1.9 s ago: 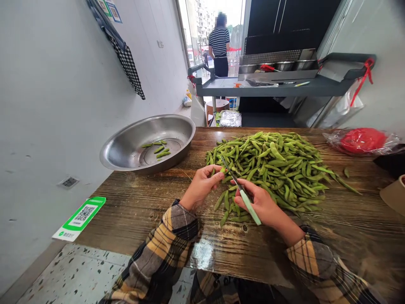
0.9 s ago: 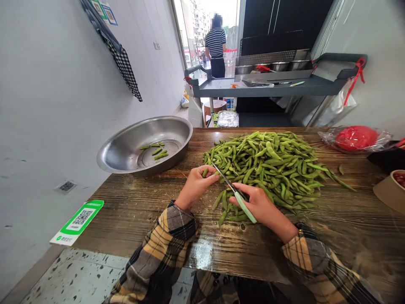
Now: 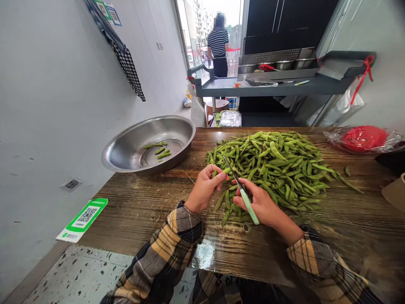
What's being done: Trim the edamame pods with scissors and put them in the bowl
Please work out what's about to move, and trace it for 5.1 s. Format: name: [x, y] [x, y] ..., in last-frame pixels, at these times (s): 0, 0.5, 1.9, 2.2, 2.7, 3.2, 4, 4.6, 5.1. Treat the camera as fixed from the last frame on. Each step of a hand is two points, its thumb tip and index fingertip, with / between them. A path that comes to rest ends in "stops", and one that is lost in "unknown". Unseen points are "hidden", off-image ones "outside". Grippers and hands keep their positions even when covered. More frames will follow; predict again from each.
scissors with mint green handles: [241, 189] [242, 189] [249, 181] [249, 181] [242, 189] [244, 186] [244, 187] [241, 191] [251, 180]
green edamame pod: hidden hidden [225, 160] [232, 166] [223, 173] [217, 171] [223, 169] [220, 171] [214, 169]
left hand: [228, 173]/[223, 176] [229, 176]/[222, 176] [221, 167]/[222, 171] [229, 173]/[229, 178] [228, 175]/[226, 180] [221, 171]/[216, 173] [223, 169]/[217, 174] [219, 167]/[216, 171] [221, 175]/[219, 177]
right hand: [233, 199]/[233, 183] [234, 194]/[234, 184] [240, 189]/[238, 177] [240, 189]/[237, 178] [235, 195]/[234, 184] [236, 192]/[234, 186] [235, 196]/[233, 184] [234, 197]/[232, 190] [243, 186]/[240, 181]

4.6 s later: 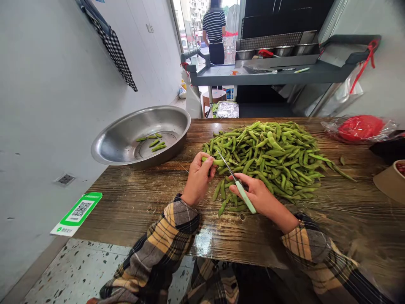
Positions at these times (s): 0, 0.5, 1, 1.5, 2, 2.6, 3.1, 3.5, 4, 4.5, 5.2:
scissors with mint green handles: [237, 182] [247, 171] [246, 170] [242, 175] [240, 177] [237, 183] [239, 180] [239, 180] [238, 178] [241, 175] [240, 176]
green edamame pod: hidden [223, 189] [222, 184] [218, 172] [215, 168] [212, 167] [207, 162] [216, 164] [211, 161] hidden hidden
left hand: [214, 158]/[212, 162] [217, 166]/[215, 169] [222, 188]/[222, 186] [221, 164]/[223, 166] [221, 165]/[220, 167] [225, 169]/[221, 173] [215, 158]/[211, 161] [221, 163]/[217, 166] [212, 157]/[211, 162] [216, 184]/[216, 183] [220, 172]/[217, 174]
right hand: [229, 188]/[228, 181] [238, 177]/[235, 172] [238, 176]/[236, 172] [234, 182]/[231, 175] [232, 186]/[230, 176] [229, 191]/[228, 179] [231, 189]/[229, 175] [230, 189]/[229, 175] [231, 186]/[229, 177] stops

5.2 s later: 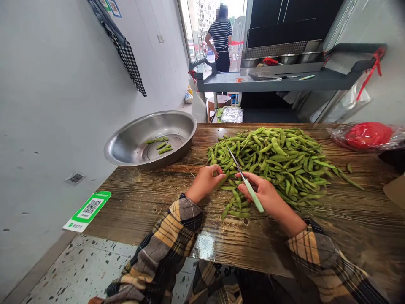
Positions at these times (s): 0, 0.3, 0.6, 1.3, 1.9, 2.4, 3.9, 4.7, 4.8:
scissors with mint green handles: [245, 180] [244, 181] [244, 181] [243, 183] [242, 186] [242, 186] [243, 182] [257, 170] [259, 169]
green edamame pod: hidden [226, 177] [226, 175] [224, 174] [223, 175] [221, 173] [214, 171] [172, 121] [155, 119]
left hand: [224, 176]/[222, 177] [225, 181]/[224, 181] [225, 171]/[223, 172] [227, 169]/[227, 170] [234, 174]/[226, 180] [233, 172]/[229, 177] [220, 161]/[217, 166] [172, 115]/[169, 118] [169, 117]/[160, 105]
right hand: [237, 186]/[235, 177] [237, 186]/[235, 178] [237, 187]/[234, 178] [235, 191]/[233, 178] [234, 194]/[234, 179] [235, 192]/[233, 183] [235, 188]/[233, 182] [250, 173]/[244, 170] [252, 171]/[246, 169]

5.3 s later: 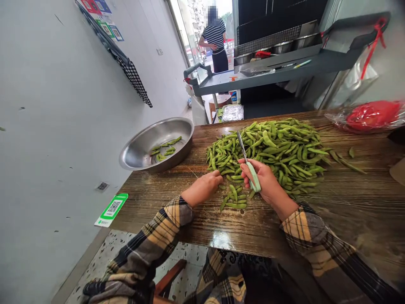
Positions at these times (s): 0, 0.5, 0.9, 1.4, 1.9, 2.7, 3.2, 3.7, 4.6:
scissors with mint green handles: [247, 162] [239, 173] [236, 179] [235, 179] [235, 179] [236, 177] [237, 177] [236, 175] [249, 161]
green edamame pod: [220, 179] [222, 160] [215, 163] [220, 171] [221, 170] [212, 160] [217, 162] [219, 160] hidden
left hand: [219, 187]/[221, 189] [225, 161]/[228, 158] [222, 165]/[218, 168] [226, 167]/[225, 173] [225, 167]/[223, 174] [210, 158]/[210, 159] [217, 161]/[217, 163] [219, 161]/[217, 163] [233, 192]/[236, 191]
right hand: [239, 165]/[238, 164] [231, 179]/[230, 169] [232, 187]/[231, 169] [232, 188]/[230, 168] [231, 185]/[231, 171] [232, 185]/[232, 169] [231, 185]/[232, 168] [230, 180]/[231, 170] [241, 165]/[240, 161]

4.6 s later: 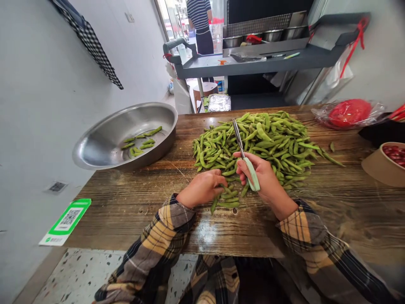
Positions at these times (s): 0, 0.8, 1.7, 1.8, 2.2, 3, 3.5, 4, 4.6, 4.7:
scissors with mint green handles: [244, 157] [228, 176] [229, 174] [229, 174] [229, 175] [243, 158] [240, 160] [232, 170] [229, 174] [228, 174]
green edamame pod: [223, 189] [213, 163] [204, 157] [205, 157] [209, 160] hidden hidden hidden hidden hidden
green edamame pod: hidden hidden hidden hidden hidden [228, 173] [222, 164] [212, 155] [211, 161] [211, 160]
left hand: [224, 191]/[228, 190] [213, 163]/[214, 162] [204, 157]/[199, 157] [205, 158]/[200, 158] [209, 160]/[205, 161] [221, 173]/[220, 174] [218, 169]/[217, 171] [211, 162]/[210, 163] [216, 165]/[214, 167] [215, 164]/[213, 167]
right hand: [236, 162]/[233, 157] [223, 186]/[222, 167] [222, 183]/[222, 169] [221, 185]/[222, 169] [221, 183]/[222, 169] [234, 163]/[232, 158] [232, 165]/[230, 159] [224, 179]/[221, 167] [222, 181]/[221, 171] [222, 181]/[221, 172]

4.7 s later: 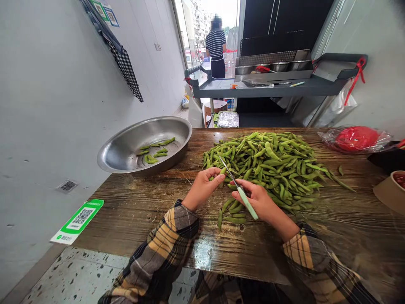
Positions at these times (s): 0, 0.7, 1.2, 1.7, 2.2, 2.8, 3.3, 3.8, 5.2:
scissors with mint green handles: [238, 187] [241, 183] [238, 189] [238, 187] [237, 188] [236, 190] [237, 189] [236, 189] [251, 175]
green edamame pod: [222, 172] [212, 168] [217, 170] [218, 171] [217, 171] [217, 171] [218, 171] [215, 170] hidden
left hand: [227, 176]/[224, 179] [214, 167]/[208, 169] [219, 170]/[214, 173] [219, 169]/[214, 173] [218, 169]/[214, 173] [218, 168]/[213, 172] [218, 169]/[214, 173] [217, 168]/[212, 172] [237, 189]/[234, 184]
right hand: [231, 194]/[230, 185] [233, 191]/[230, 184] [230, 199]/[227, 186] [230, 197]/[228, 187] [230, 195]/[227, 189] [229, 199]/[225, 189] [230, 195]/[226, 189] [229, 196]/[226, 193] [244, 177]/[239, 175]

